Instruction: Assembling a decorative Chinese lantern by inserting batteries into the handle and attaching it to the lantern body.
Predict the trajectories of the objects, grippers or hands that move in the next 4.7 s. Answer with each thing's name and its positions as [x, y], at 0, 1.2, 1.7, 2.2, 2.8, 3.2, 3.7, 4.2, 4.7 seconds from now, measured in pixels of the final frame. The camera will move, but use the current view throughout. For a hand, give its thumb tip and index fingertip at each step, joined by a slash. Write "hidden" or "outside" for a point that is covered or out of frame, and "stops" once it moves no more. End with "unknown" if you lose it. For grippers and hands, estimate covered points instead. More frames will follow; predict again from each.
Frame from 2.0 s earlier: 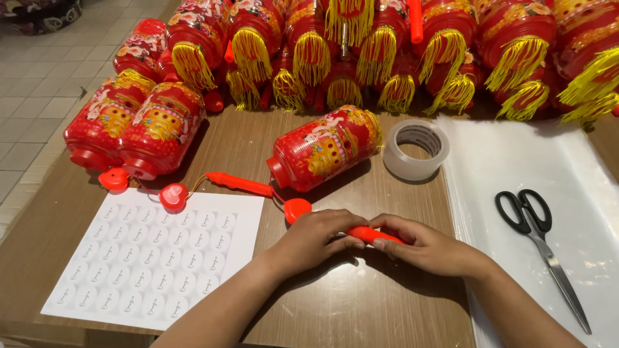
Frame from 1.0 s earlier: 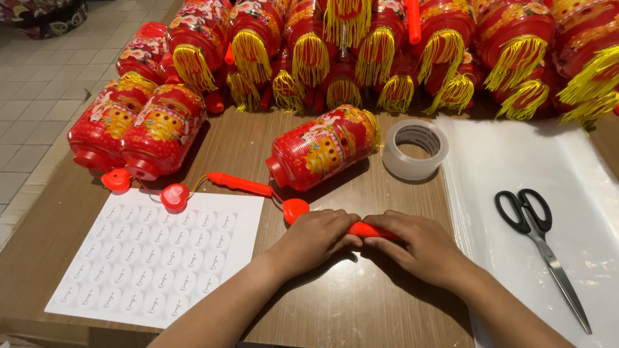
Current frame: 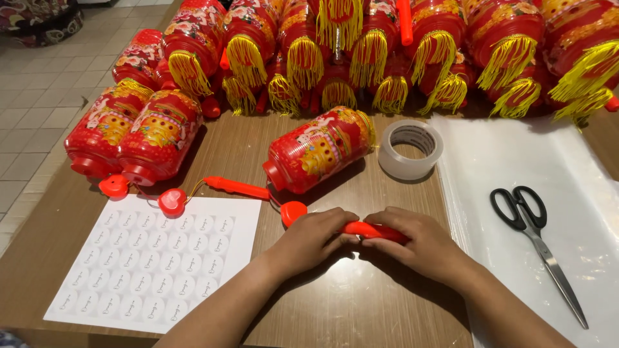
left hand: [358, 237]/[358, 219] [366, 250]/[366, 231] [359, 248]/[357, 213] [355, 237]/[356, 221] [353, 238]/[355, 220] [350, 226]/[350, 214] [350, 221]/[350, 214] [350, 223]/[351, 211] [352, 231]/[353, 216]
right hand: [367, 243]/[360, 222] [369, 248]/[359, 238] [372, 252]/[368, 234] [375, 232]/[358, 227] [378, 231]/[368, 234] [374, 234]/[367, 217] [376, 235]/[371, 214] [375, 235]/[372, 220] [380, 228]/[365, 234]

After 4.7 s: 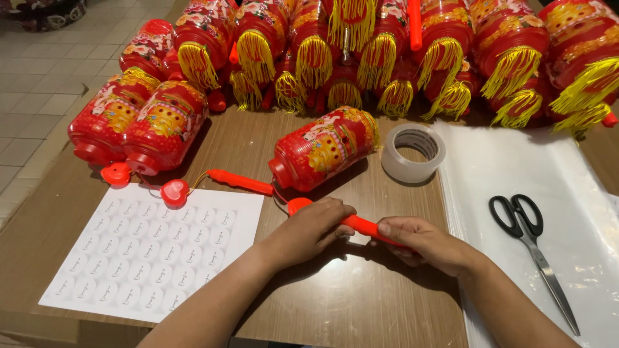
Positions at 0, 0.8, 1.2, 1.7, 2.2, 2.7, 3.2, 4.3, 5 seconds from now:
red lantern with yellow tassel: [325, 149] [325, 149] [325, 149] [325, 149] [325, 149] [325, 149] [338, 157] [335, 137] [357, 207]
red lantern handle stick: [372, 229] [372, 225] [374, 226] [369, 228] [371, 230] [375, 227] [377, 235] [421, 198] [416, 194]
left hand: [356, 229]/[356, 215] [355, 226]/[353, 214] [360, 235]/[355, 216] [354, 230]/[352, 212] [354, 239]/[354, 218] [351, 238]/[350, 206] [331, 194]/[295, 144] [302, 185]/[318, 157] [331, 201]/[323, 167]
right hand: [382, 228]/[366, 234] [375, 230]/[367, 225] [366, 233]/[384, 235] [372, 234]/[363, 228] [372, 235]/[362, 224] [375, 234]/[367, 225] [379, 251]/[385, 235] [400, 201]/[404, 209] [408, 193]/[388, 193]

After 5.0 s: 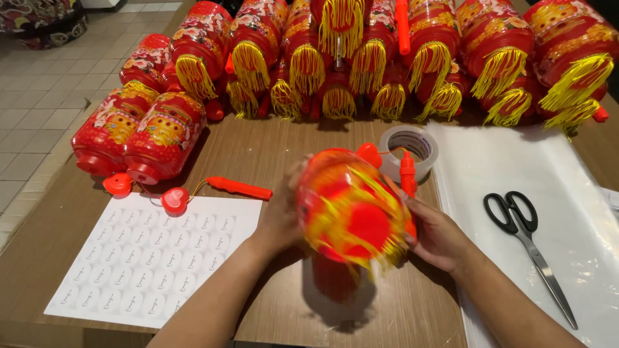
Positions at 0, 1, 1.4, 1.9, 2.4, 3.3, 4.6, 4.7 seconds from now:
red lantern with yellow tassel: [350, 208] [360, 219] [359, 220] [360, 219] [369, 216] [364, 209] [358, 197] [360, 199]
red lantern handle stick: [408, 193] [403, 206] [402, 210] [404, 212] [410, 220] [409, 196] stops
left hand: [325, 202]/[316, 170] [319, 201]/[323, 164] [337, 222]/[324, 165] [347, 236]/[325, 165] [343, 235]/[339, 181] [335, 210]/[331, 175] [332, 195]/[338, 183] [329, 189]/[342, 188]
right hand: [401, 193]/[381, 193] [389, 208]/[373, 185] [393, 215]/[378, 187] [393, 215]/[379, 185] [404, 216]/[385, 181] [383, 247]/[388, 177] [394, 203]/[389, 174] [397, 199]/[387, 174]

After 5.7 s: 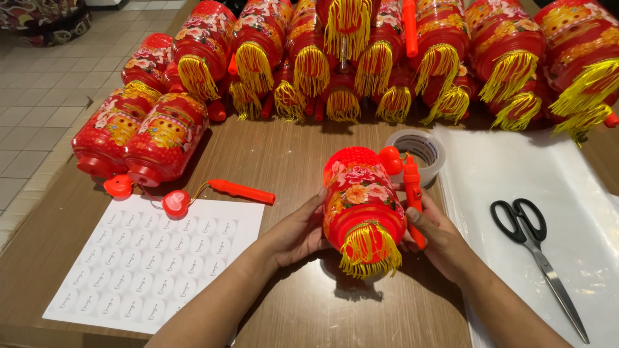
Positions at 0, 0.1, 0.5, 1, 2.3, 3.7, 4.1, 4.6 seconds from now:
red lantern with yellow tassel: [363, 205] [363, 204] [353, 205] [351, 201] [353, 214] [372, 234] [358, 205] [339, 203]
red lantern handle stick: [414, 201] [414, 200] [410, 204] [408, 205] [427, 199] [422, 200] [427, 203] [422, 206]
left hand: [328, 187]/[354, 202] [328, 185]/[354, 202] [323, 195]/[346, 205] [316, 188]/[347, 200] [340, 214]/[338, 196] [349, 254]/[343, 192] [341, 258]/[327, 172] [309, 207]/[330, 178]
right hand: [408, 209]/[393, 188] [407, 209]/[392, 187] [392, 229]/[390, 194] [388, 215]/[384, 200] [398, 222]/[400, 194] [404, 250]/[400, 204] [441, 191]/[401, 203] [426, 194]/[398, 197]

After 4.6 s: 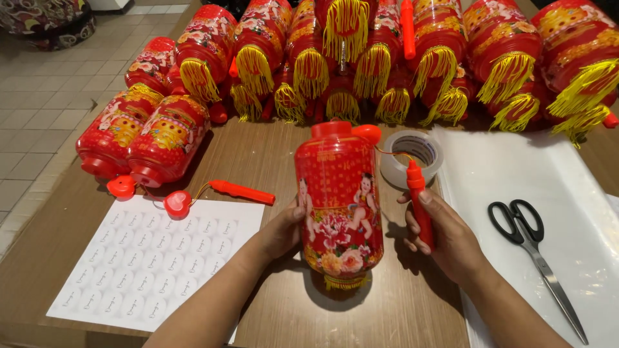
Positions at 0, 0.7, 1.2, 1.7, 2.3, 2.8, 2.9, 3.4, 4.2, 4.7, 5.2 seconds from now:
red lantern with yellow tassel: [339, 203] [333, 188] [340, 192] [339, 188] [332, 185] [332, 184] [333, 185] [343, 202] [335, 190] [360, 211] [371, 215]
red lantern handle stick: [421, 206] [433, 196] [424, 186] [423, 198] [409, 204] [416, 199] [418, 199] [412, 213] [389, 204] [404, 220] [422, 210]
left hand: [308, 207]/[330, 179] [315, 228]/[302, 153] [326, 212]/[306, 167] [327, 225]/[301, 161] [313, 190]/[317, 169] [315, 182]/[322, 169] [315, 182]/[323, 170] [320, 196]/[334, 188] [314, 192]/[325, 179] [339, 248]/[333, 174] [348, 249]/[336, 177]
right hand: [424, 195]/[397, 198] [415, 203]/[422, 185] [411, 216]/[416, 195] [408, 216]/[412, 195] [415, 202]/[419, 178] [411, 217]/[409, 184] [408, 210]/[408, 185] [405, 222]/[401, 200] [393, 241]/[383, 203] [406, 213]/[402, 209] [418, 216]/[409, 191]

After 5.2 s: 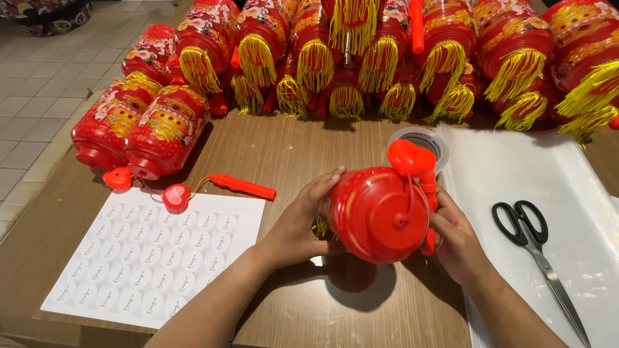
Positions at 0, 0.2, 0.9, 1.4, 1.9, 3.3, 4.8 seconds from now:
red lantern with yellow tassel: [377, 215] [376, 220] [365, 207] [372, 196] [377, 186] [317, 174] [296, 165]
red lantern handle stick: [428, 211] [428, 223] [415, 205] [436, 214] [416, 236] [406, 225] [380, 252]
left hand: [353, 249]/[342, 176] [354, 249]/[346, 185] [342, 223]/[355, 210] [332, 209]/[324, 174] [357, 252]/[332, 171] [306, 177]/[289, 151] [368, 265]/[348, 250]
right hand: [425, 216]/[416, 191] [427, 214]/[410, 187] [415, 216]/[393, 195] [412, 224]/[405, 187] [391, 247]/[408, 179] [394, 235]/[391, 217] [377, 261]/[361, 247]

